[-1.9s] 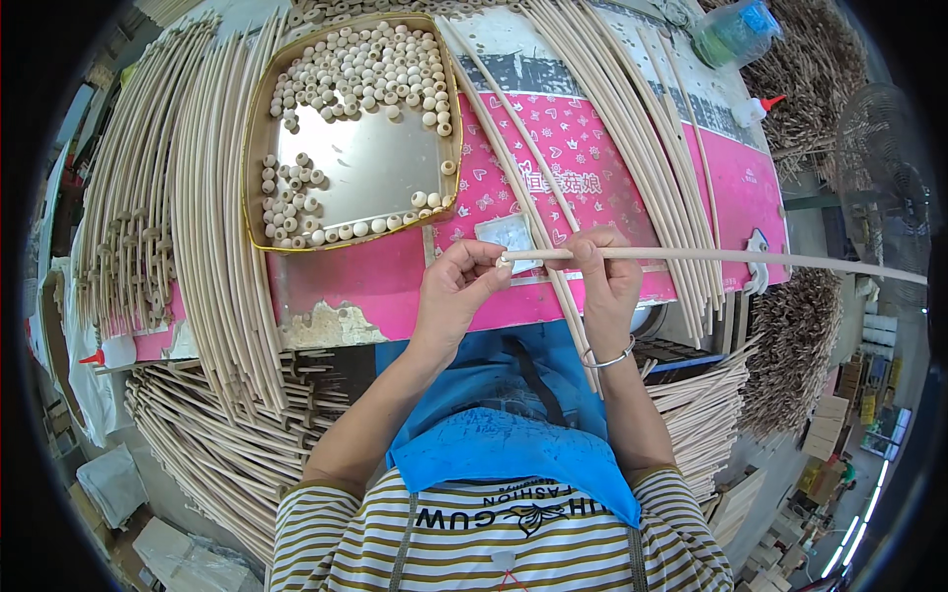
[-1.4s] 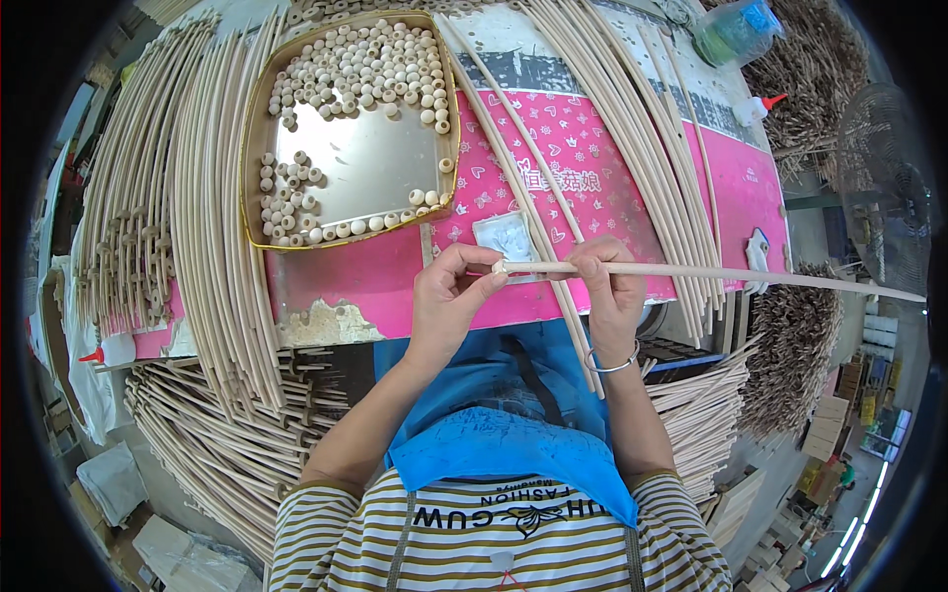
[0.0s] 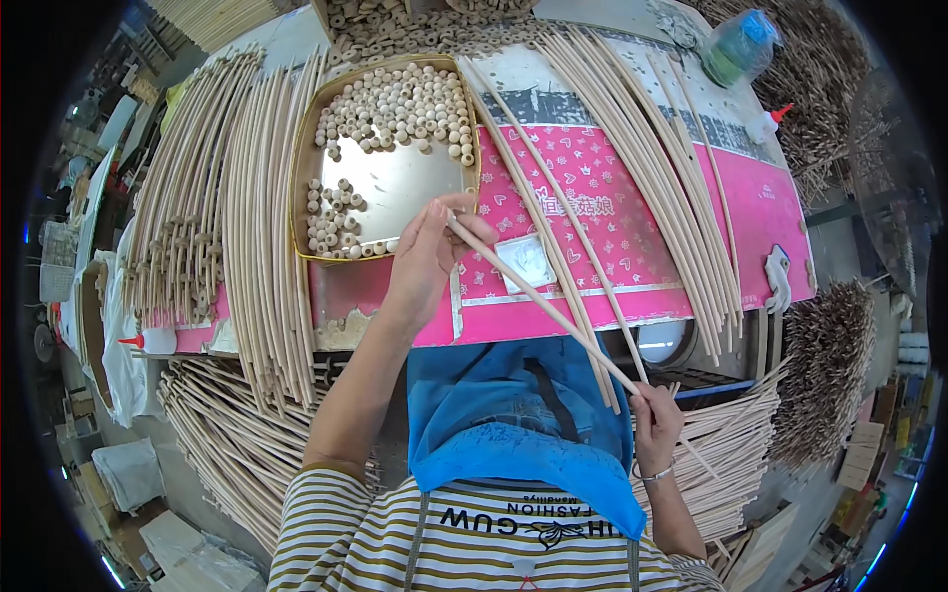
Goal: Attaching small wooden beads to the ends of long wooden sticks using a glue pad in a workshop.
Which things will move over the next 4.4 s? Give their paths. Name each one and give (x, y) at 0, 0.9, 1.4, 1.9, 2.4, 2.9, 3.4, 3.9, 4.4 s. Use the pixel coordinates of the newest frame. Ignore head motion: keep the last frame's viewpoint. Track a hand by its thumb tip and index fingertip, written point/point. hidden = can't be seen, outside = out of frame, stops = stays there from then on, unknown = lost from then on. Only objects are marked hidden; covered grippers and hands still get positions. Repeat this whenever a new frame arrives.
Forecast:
long wooden stick: (581, 339) (665, 387) hidden hidden hidden hidden hidden hidden hidden
long wooden stick: (572, 216) (572, 216) (572, 216) (603, 241) (534, 202) (551, 191) (626, 132) (611, 145) (626, 147)
small wooden bead: hidden hidden hidden hidden hidden hidden (423, 147) (464, 225) (503, 270)
left hand: (431, 198)/(474, 194) (557, 235)/(563, 184) (552, 298)/(560, 256) (538, 372)/(506, 236) (542, 398)/(514, 281) (481, 299)/(428, 203) (420, 161)/(420, 141) (464, 226)/(465, 215) (504, 278)/(508, 264)
right hand: (635, 395)/(635, 386) (662, 418)/(643, 418) (734, 450)/(741, 452) (633, 321)/(628, 314) (537, 238)/(526, 251) (541, 263)/(534, 266) (562, 222)/(566, 221) (530, 234)/(536, 229) (548, 237)/(552, 231)

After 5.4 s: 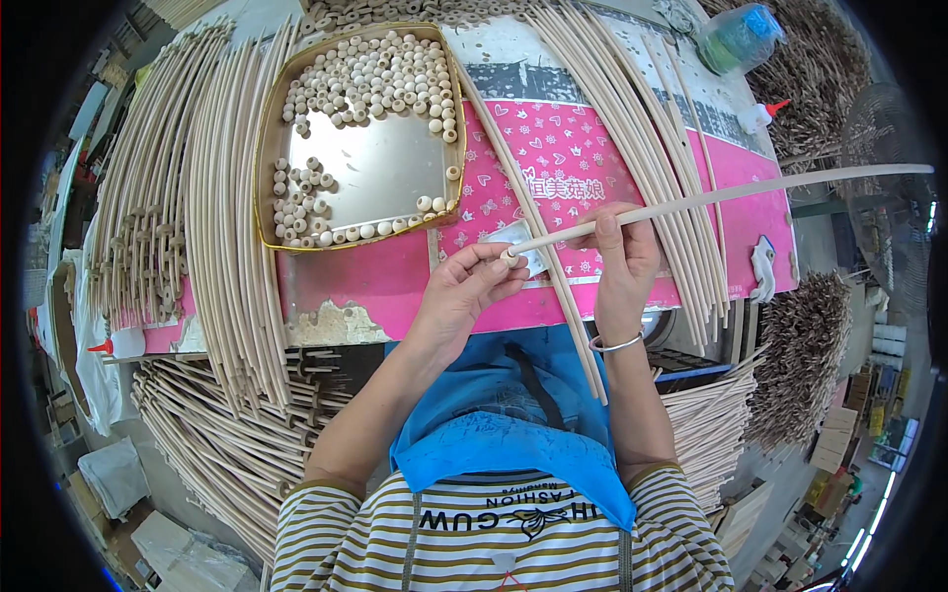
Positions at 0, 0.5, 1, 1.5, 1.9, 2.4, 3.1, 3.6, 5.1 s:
long wooden stick: (718, 195) (725, 262) (625, 319) (720, 362) hidden hidden hidden hidden hidden
small wooden bead: (510, 258) (512, 266) (429, 214) hidden hidden hidden hidden hidden hidden
long wooden stick: (535, 213) (535, 213) (535, 213) (535, 213) (535, 213) (535, 213) (579, 142) (678, 121) (627, 126)
left hand: (502, 260)/(511, 249) (509, 271)/(512, 257) (449, 219)/(454, 193) (647, 223)/(651, 179) (582, 282)/(587, 251) (449, 257)/(464, 228) (434, 133)/(433, 118) (473, 265)/(479, 245) (486, 257)/(492, 249)
right hand: (605, 214)/(596, 216) (613, 254)/(606, 251) (673, 357)/(700, 335) (665, 424)/(663, 416) (647, 442)/(657, 449) (683, 388)/(685, 386) (630, 340)/(630, 335) (543, 210)/(547, 207) (545, 212)/(545, 216)

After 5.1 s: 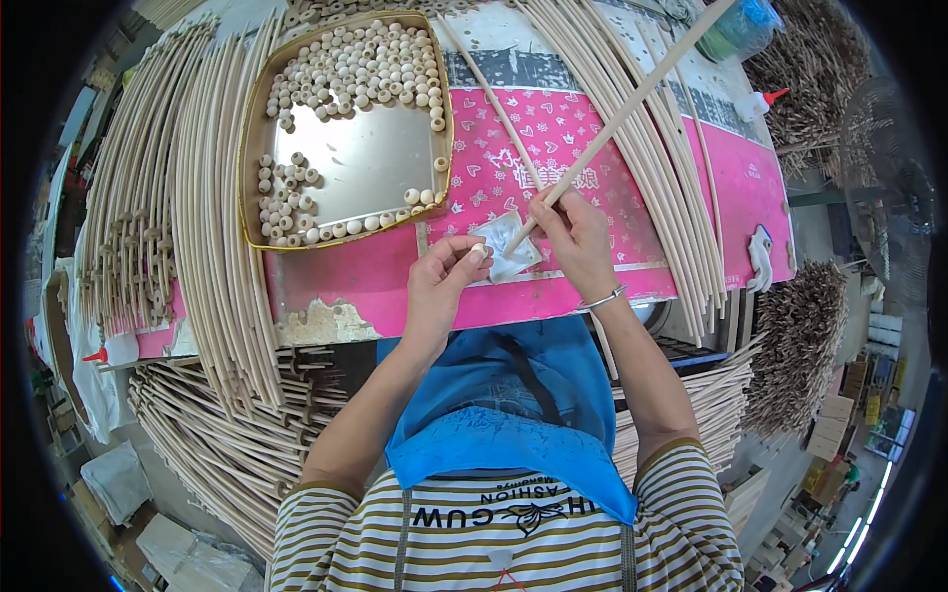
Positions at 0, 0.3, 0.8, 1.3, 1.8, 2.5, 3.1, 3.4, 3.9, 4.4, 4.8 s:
long wooden stick: (622, 114) (666, 134) (659, 149) (682, 152) (674, 271) (580, 299) hidden hidden hidden hidden hidden
small wooden bead: (481, 252) (481, 249) (494, 256) (497, 261) (467, 233) (527, 136) hidden hidden hidden hidden hidden
long wooden stick: (702, 142) (702, 142) (702, 142) (702, 142) (702, 142) (702, 142) (702, 142) (702, 142) (718, 150) (689, 167) (661, 150)
bunch of long wooden sticks: (649, 151) (649, 151) (649, 151) (649, 151) (649, 151) (649, 151) (649, 151) (649, 151) (649, 151) (635, 155) (610, 148)
left hand: (478, 250)/(483, 241) (474, 250)/(483, 240) (485, 258)/(496, 245) (492, 261)/(497, 252) (490, 228)/(490, 203) (549, 144)/(569, 121) (551, 300)/(556, 302) (541, 328)/(544, 331) (551, 332)/(556, 331) (590, 319)/(589, 321) (599, 321)/(601, 329)
right hand: (538, 203)/(538, 207) (577, 187)/(566, 192) (583, 188)/(568, 198) (578, 204)/(565, 207) (575, 283)/(564, 281) (647, 399)/(648, 392) (726, 359)/(733, 352) (708, 283)/(707, 287) (707, 282)/(708, 283) (673, 295)/(687, 277) (678, 304)/(680, 305)

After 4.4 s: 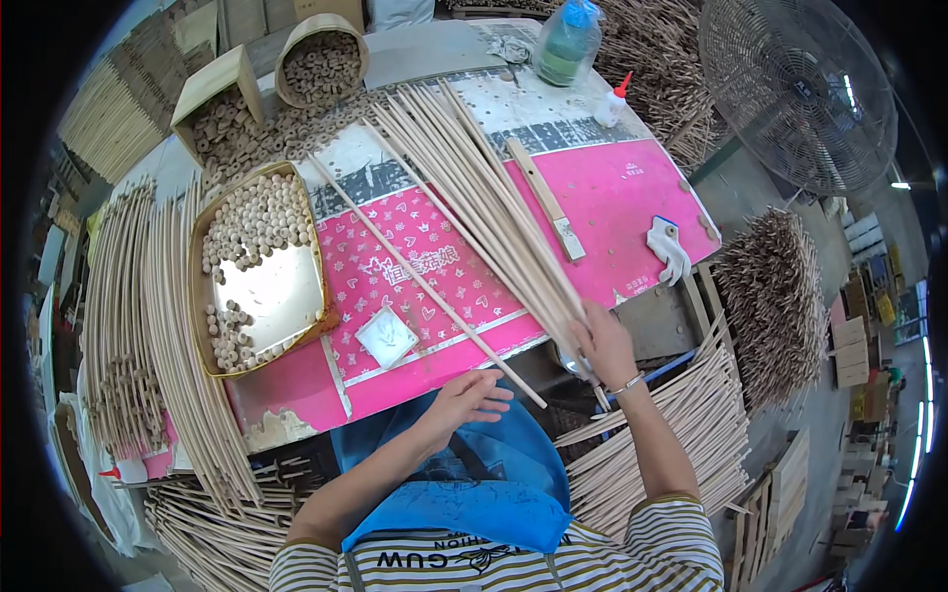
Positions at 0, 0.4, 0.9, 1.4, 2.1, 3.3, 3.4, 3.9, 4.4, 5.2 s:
long wooden stick: (518, 204) (486, 203) (596, 148) (429, 159) (417, 127) (507, 193) (508, 194) (543, 235) (522, 328) (491, 376)
small wooden bead: hidden hidden hidden hidden (400, 346) (381, 348) (382, 350) (377, 352) (342, 316) (317, 278)
bunch of long wooden sticks: (486, 215) (439, 224) stops
left hand: (489, 375)/(500, 377) (502, 374)/(514, 381) (287, 317)/(293, 310) (250, 315)/(244, 312) (396, 353)/(397, 339) (386, 356)/(383, 341) (387, 357)/(384, 342) (375, 356)/(375, 336) (356, 317)/(348, 289) (320, 274)/(344, 255)
right hand: (574, 324)/(584, 301) (578, 331)/(583, 330) (505, 308)/(503, 304) (375, 308)/(380, 302) (389, 314)/(396, 312) (412, 284)/(410, 287) (411, 286)/(410, 290) (417, 307)/(416, 310) (474, 359)/(475, 349) (564, 420)/(567, 408)

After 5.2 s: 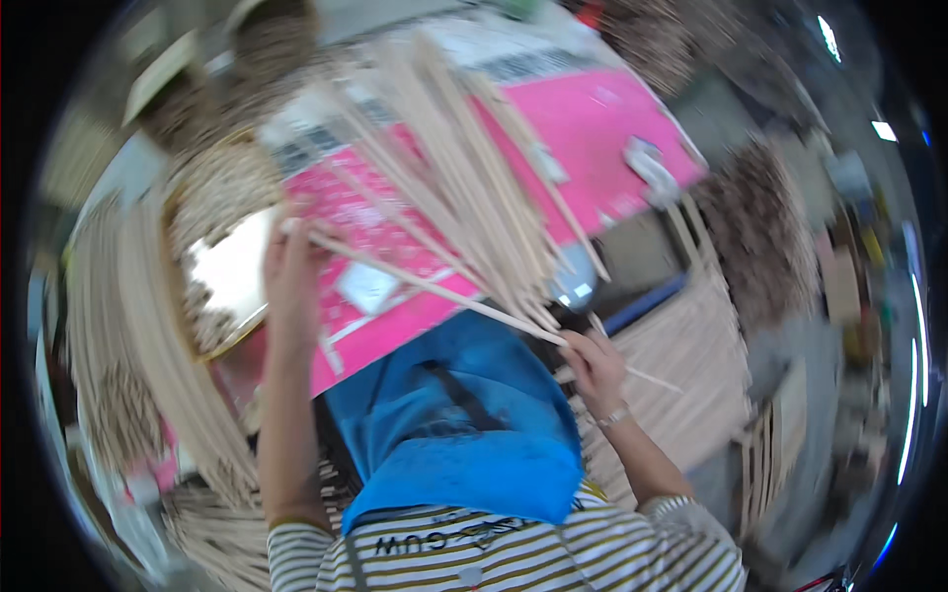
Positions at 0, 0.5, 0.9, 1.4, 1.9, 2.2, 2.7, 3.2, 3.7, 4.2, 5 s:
long wooden stick: (545, 178) (545, 178) (523, 153) (526, 91) (435, 105) (410, 117) (407, 131) (488, 98) (482, 123) (493, 119) (483, 278)
small wooden bead: hidden hidden hidden hidden hidden hidden (366, 291) (355, 287) (358, 289) (361, 291) (294, 267)
left hand: (294, 221)/(318, 199) (421, 277)/(433, 253) (402, 311)/(402, 323) (204, 282)/(200, 268) (203, 278)/(202, 274) (260, 273)/(259, 257) (369, 299)/(365, 283) (349, 287)/(358, 277) (346, 289)/(363, 275) (351, 290)/(365, 279) (316, 267)/(304, 243)
right hand: (567, 351)/(568, 338) (686, 382)/(689, 383) (556, 243)/(559, 234) (567, 197)/(554, 206) (377, 231)/(379, 228) (365, 240)/(369, 235) (372, 245)/(376, 241) (402, 203)/(402, 206) (394, 215)/(392, 220) (393, 226)/(393, 228) (550, 292)/(559, 259)

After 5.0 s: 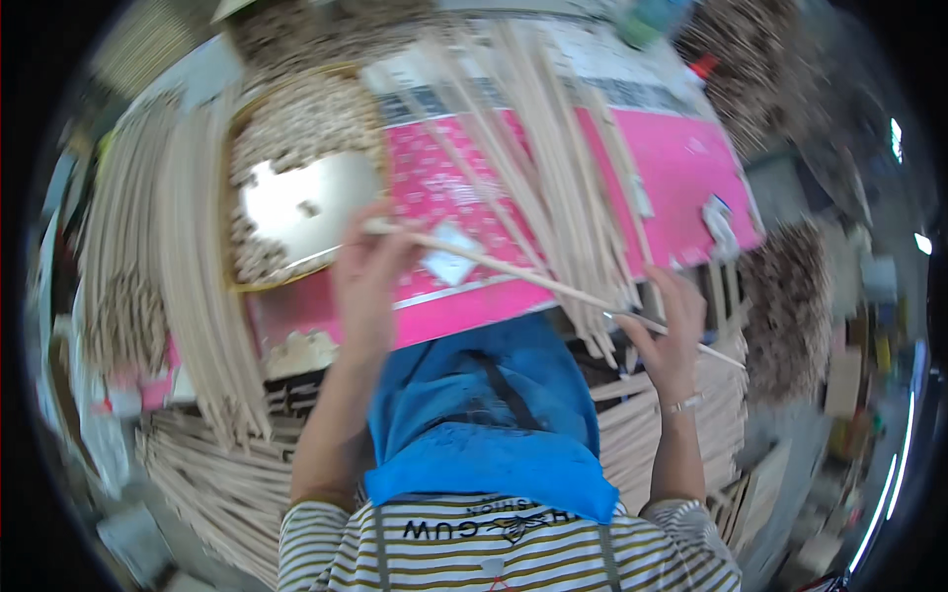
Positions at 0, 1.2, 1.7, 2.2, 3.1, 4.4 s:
long wooden stick: hidden (615, 178) (578, 148) (558, 115) (529, 112) (577, 125)
small wooden bead: hidden hidden hidden (344, 212) (441, 265) (443, 271)
left hand: (400, 232)/(389, 204) (462, 284)/(471, 260) (272, 219)/(271, 199) (343, 217)/(341, 210) (443, 274)/(436, 265) (448, 277)/(438, 269)
right hand: (620, 316)/(637, 287) (666, 302)/(668, 293) (607, 243)/(614, 239) (502, 203)/(504, 205) (474, 203)/(478, 208) (493, 203)/(487, 211)

